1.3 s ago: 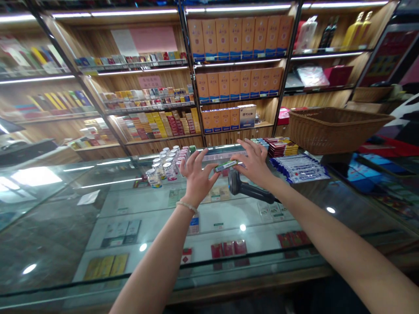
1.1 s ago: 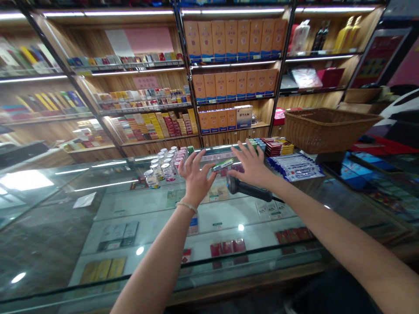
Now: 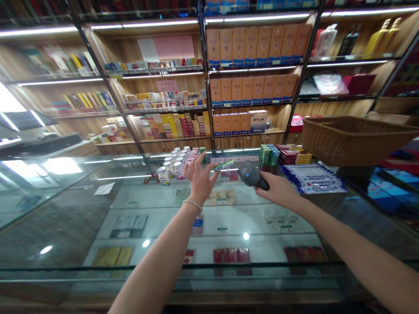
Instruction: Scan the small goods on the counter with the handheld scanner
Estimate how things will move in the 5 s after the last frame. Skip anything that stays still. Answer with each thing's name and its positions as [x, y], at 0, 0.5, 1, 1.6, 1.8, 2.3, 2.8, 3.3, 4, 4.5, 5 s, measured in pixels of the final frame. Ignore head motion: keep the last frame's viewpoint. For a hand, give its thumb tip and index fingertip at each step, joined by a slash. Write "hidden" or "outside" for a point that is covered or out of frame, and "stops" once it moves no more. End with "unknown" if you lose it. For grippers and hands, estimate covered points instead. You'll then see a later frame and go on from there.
black handheld barcode scanner: [255, 179] [252, 188] [252, 188] [253, 183] [252, 186] [252, 190] [251, 189] [254, 194] stops
right hand: [256, 188]/[255, 182] [254, 204]/[245, 192] [254, 205]/[248, 196] [256, 194]/[253, 180] [257, 194]/[253, 181] [255, 198]/[252, 186] [252, 198]/[251, 185] [239, 169]/[242, 160] [227, 162]/[228, 154] [229, 164]/[225, 155] [226, 164]/[223, 158]

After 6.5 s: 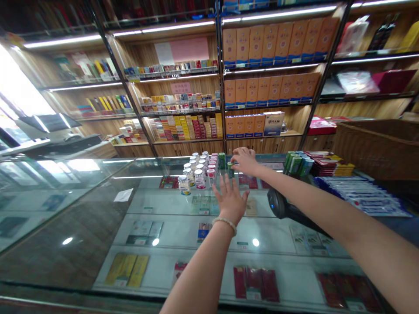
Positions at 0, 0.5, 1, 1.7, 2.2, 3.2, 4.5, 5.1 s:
small green gum pack: [230, 168] [223, 164] [222, 164] [221, 164] [222, 159] stops
left hand: [246, 191]/[233, 179] [246, 191]/[234, 180] [247, 191]/[235, 181] [246, 191]/[235, 181] [246, 191]/[235, 181] [247, 185]/[239, 172] [287, 157]/[281, 143] [297, 157]/[293, 144]
right hand: [231, 166]/[232, 164] [225, 161]/[225, 158] [224, 160]/[222, 156] [223, 159]/[221, 155] [226, 162]/[221, 148] [273, 173]/[268, 160] [310, 158]/[309, 144] [300, 161]/[298, 146]

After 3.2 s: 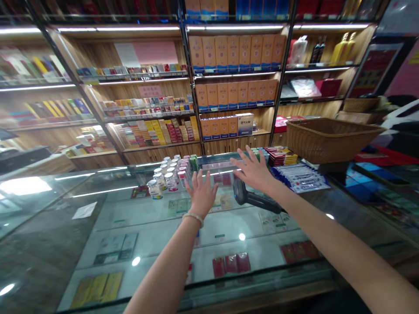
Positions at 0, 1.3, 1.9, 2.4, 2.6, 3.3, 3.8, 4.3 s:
small green gum pack: hidden [256, 156] [256, 156] [256, 156] [257, 155] [257, 156] [252, 155] [240, 160]
left hand: [215, 184]/[209, 173] [245, 155]/[240, 144] [256, 155]/[253, 144] [255, 158]/[254, 147] [256, 159]/[255, 148] [255, 159]/[256, 154] [251, 155]/[250, 150] [238, 157]/[236, 156]
right hand: [234, 170]/[231, 159] [265, 155]/[264, 143] [259, 158]/[257, 145] [259, 159]/[257, 146] [259, 160]/[257, 147] [260, 156]/[258, 154] [254, 153]/[254, 151] [242, 153]/[242, 152]

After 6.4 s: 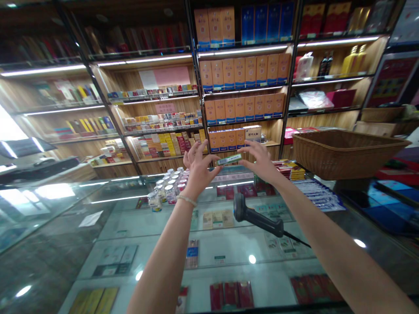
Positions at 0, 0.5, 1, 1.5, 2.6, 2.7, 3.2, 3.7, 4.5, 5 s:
black handheld barcode scanner: [254, 217] [254, 217] [254, 217] [247, 211] [241, 184] [241, 184] [240, 185] [242, 188] [244, 204] [246, 206]
left hand: [220, 166]/[218, 161] [218, 165]/[217, 161] [215, 165]/[214, 161] [213, 166]/[214, 161] stops
right hand: [239, 160]/[238, 152] [240, 160]/[238, 155] [236, 203]/[242, 172] [244, 221]/[248, 209] [234, 199]/[234, 189] [234, 199]/[234, 189] [235, 200]/[236, 187] [244, 200]/[244, 187] [247, 214]/[245, 201] [242, 217]/[246, 202]

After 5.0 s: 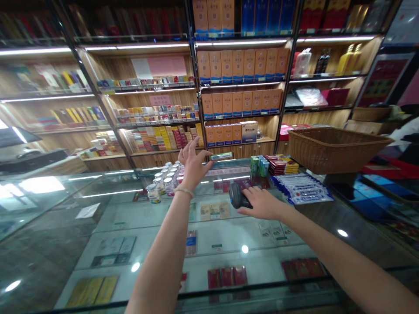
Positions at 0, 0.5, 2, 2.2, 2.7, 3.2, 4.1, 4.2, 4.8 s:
small green gum pack: [222, 156] [221, 160] [213, 172] [211, 178] [203, 173] [195, 180] [196, 181] [195, 181] [193, 176]
left hand: [211, 161]/[212, 157] [213, 164]/[212, 161] [210, 177]/[209, 174] [208, 182]/[207, 180] [201, 179]/[200, 175] [192, 181]/[193, 173] unknown
right hand: [239, 208]/[243, 194] [227, 158]/[228, 163] [216, 165]/[216, 163] [214, 171]/[215, 170] [205, 170]/[206, 169] [197, 178]/[197, 177] [198, 185]/[195, 175] [198, 185]/[195, 175] [198, 181]/[194, 172]

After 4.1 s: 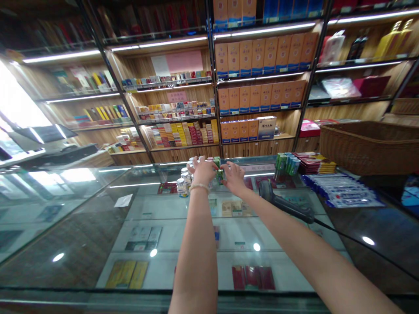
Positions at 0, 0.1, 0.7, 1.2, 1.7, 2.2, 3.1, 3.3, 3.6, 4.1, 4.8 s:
small green gum pack: [221, 175] [220, 175] [217, 170] [216, 167] [216, 167] [218, 164] stops
right hand: [223, 179]/[220, 169] [223, 179]/[220, 169] [222, 176]/[218, 166] [221, 174]/[218, 164] [221, 172]/[218, 161] [230, 167]/[229, 151] [274, 151]/[276, 139] [278, 152]/[279, 139] [285, 157]/[286, 145] [283, 164]/[283, 151] [284, 162]/[283, 157]

